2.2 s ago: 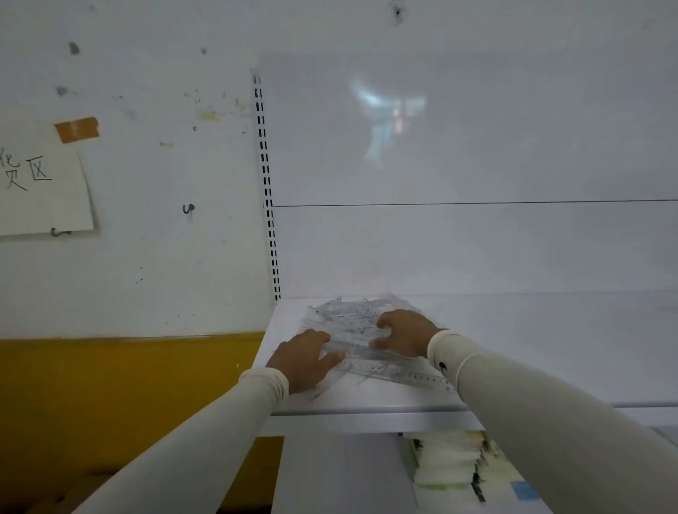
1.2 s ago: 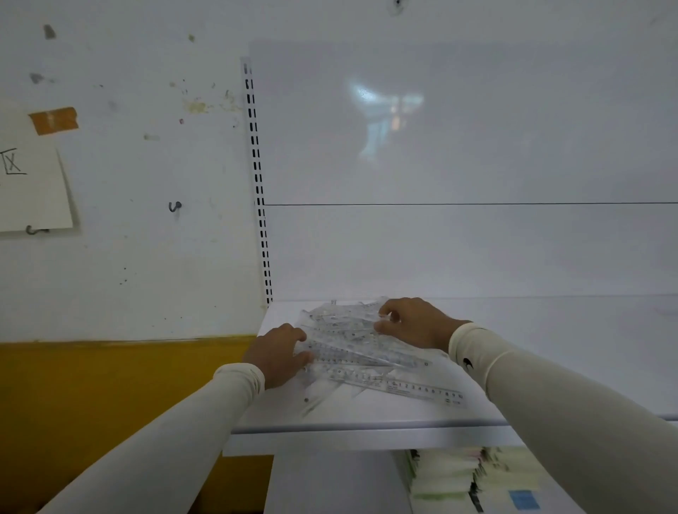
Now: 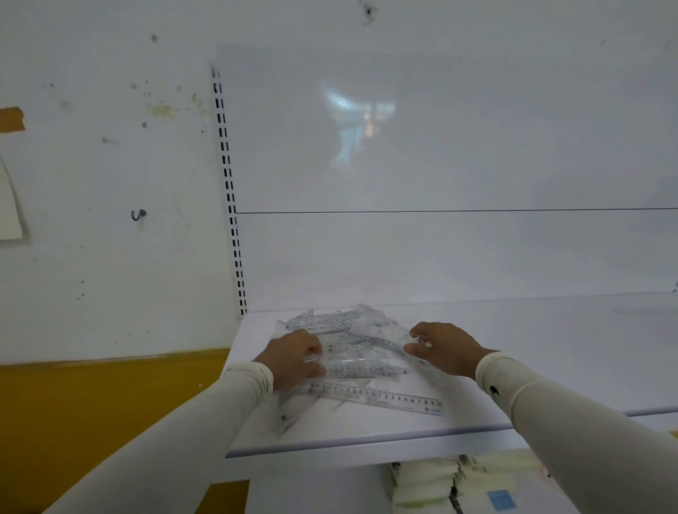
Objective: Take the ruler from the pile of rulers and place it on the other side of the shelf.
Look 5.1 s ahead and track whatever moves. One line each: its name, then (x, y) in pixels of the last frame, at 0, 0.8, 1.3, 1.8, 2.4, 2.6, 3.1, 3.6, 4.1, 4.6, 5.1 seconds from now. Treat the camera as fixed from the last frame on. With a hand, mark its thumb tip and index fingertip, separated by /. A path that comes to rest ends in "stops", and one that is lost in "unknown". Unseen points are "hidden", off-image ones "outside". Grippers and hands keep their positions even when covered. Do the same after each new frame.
clear stencil ruler: (388, 331) (401, 331) (589, 333) outside outside outside outside outside outside outside (635, 301)
clear stencil ruler: (341, 346) (352, 354) (543, 378) outside outside outside outside (667, 303) (660, 312) (645, 311) (634, 311)
left hand: (328, 365)/(321, 354) (333, 365)/(331, 349) (532, 378)/(523, 358) outside outside outside outside (674, 307)/(652, 297) (665, 312)/(644, 303) (640, 304)/(607, 296) (624, 325)/(585, 311)
right hand: (405, 343)/(410, 335) (424, 340)/(431, 330) (630, 351)/(634, 341) outside outside outside outside outside outside outside (663, 302)/(646, 296)

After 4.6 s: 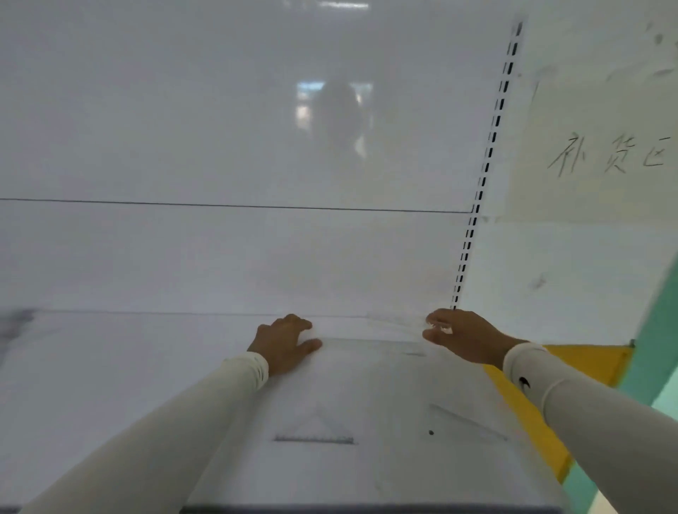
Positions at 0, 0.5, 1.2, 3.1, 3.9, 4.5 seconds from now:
clear stencil ruler: (400, 321) (342, 331) (337, 343) hidden hidden hidden
left hand: (321, 337)/(312, 321) (278, 364)/(266, 340) (276, 363)/(265, 340) outside outside outside
right hand: (424, 330)/(427, 322) (366, 335)/(369, 325) (360, 349)/(361, 333) outside outside outside

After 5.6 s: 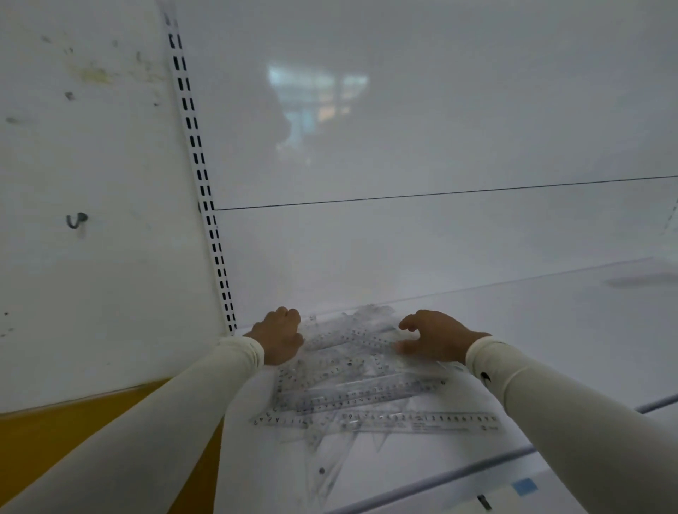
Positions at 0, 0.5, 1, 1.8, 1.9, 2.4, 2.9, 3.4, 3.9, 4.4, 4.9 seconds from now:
clear stencil ruler: hidden (279, 334) (280, 340) (298, 350) (321, 352) (583, 387) outside outside outside outside (660, 275)
clear plastic straight ruler: hidden hidden (395, 335) (362, 319) (384, 323) (661, 365) outside outside outside outside outside
left hand: (299, 331)/(294, 325) (259, 345)/(252, 336) (260, 352)/(254, 343) (268, 362)/(275, 347) (292, 361)/(298, 345) (538, 382)/(531, 363) outside outside outside (668, 271)/(643, 265) (638, 279)/(616, 272)
right hand: (394, 343)/(399, 324) (367, 347)/(381, 315) (380, 350)/(392, 330) (341, 327)/(353, 313) (362, 331)/(375, 317) (633, 372)/(636, 354) outside outside outside outside outside

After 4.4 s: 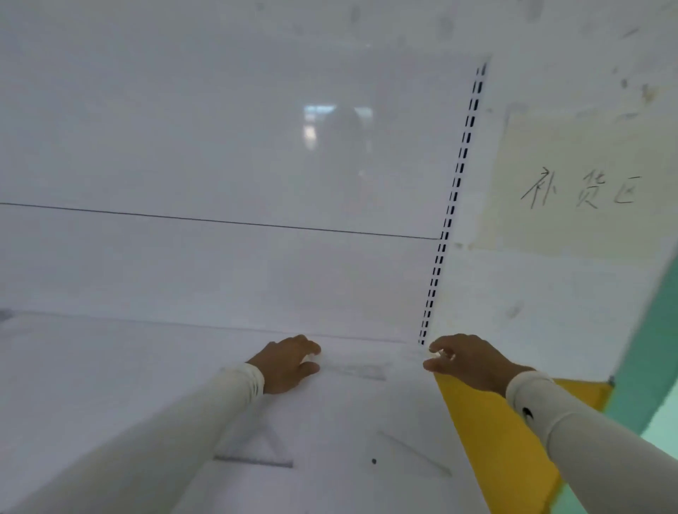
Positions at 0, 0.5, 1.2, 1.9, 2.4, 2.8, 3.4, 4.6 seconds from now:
clear stencil ruler: (351, 364) (347, 365) (302, 362) hidden hidden hidden hidden hidden
clear plastic straight ruler: (432, 355) (424, 349) (321, 344) (300, 357) hidden hidden hidden hidden
left hand: (318, 360)/(319, 345) (313, 361)/(317, 347) (242, 382)/(233, 359) (238, 380)/(233, 362) (179, 408)/(170, 388) outside outside outside
right hand: (425, 362)/(431, 351) (413, 355)/(420, 344) (309, 353)/(319, 338) (294, 364)/(308, 345) (225, 348)/(237, 331) outside outside outside

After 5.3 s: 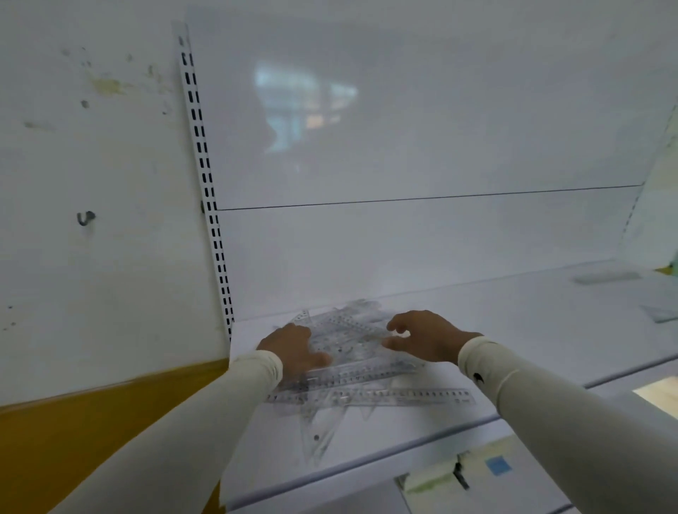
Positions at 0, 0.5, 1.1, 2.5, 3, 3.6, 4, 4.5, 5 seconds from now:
clear triangular set square: hidden (298, 334) (287, 342) (255, 349) (292, 354) (585, 377) outside outside outside
clear ruler with black markings: hidden hidden hidden (353, 322) (357, 322) (634, 325) outside outside outside
left hand: (333, 355)/(310, 334) (293, 345)/(284, 325) (280, 353)/(273, 343) (256, 357)/(248, 338) (292, 361)/(288, 337) (606, 395)/(588, 362) outside outside outside
right hand: (381, 339)/(388, 327) (368, 335)/(371, 324) (349, 338)/(353, 326) (353, 327)/(358, 313) (361, 323)/(365, 309) (648, 335)/(640, 319) outside outside outside

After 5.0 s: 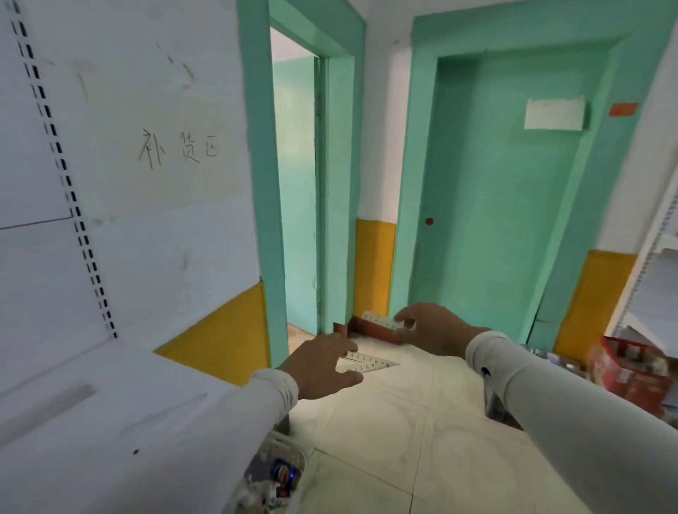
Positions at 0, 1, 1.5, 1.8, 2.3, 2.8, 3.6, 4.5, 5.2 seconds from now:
clear triangular set square: (364, 364) (155, 418) (157, 425) (159, 424) (155, 433) (155, 433) (155, 433) hidden hidden
clear ruler with black markings: (385, 321) (205, 329) (205, 335) (185, 339) (69, 394) outside outside hidden hidden
left hand: (363, 371)/(359, 344) (177, 414)/(149, 398) (176, 419)/(147, 402) (163, 404)/(126, 399) outside outside outside unknown
right hand: (392, 330)/(394, 319) (219, 328)/(209, 327) (220, 333)/(210, 331) (200, 338)/(192, 337) (88, 389)/(69, 381) outside outside unknown

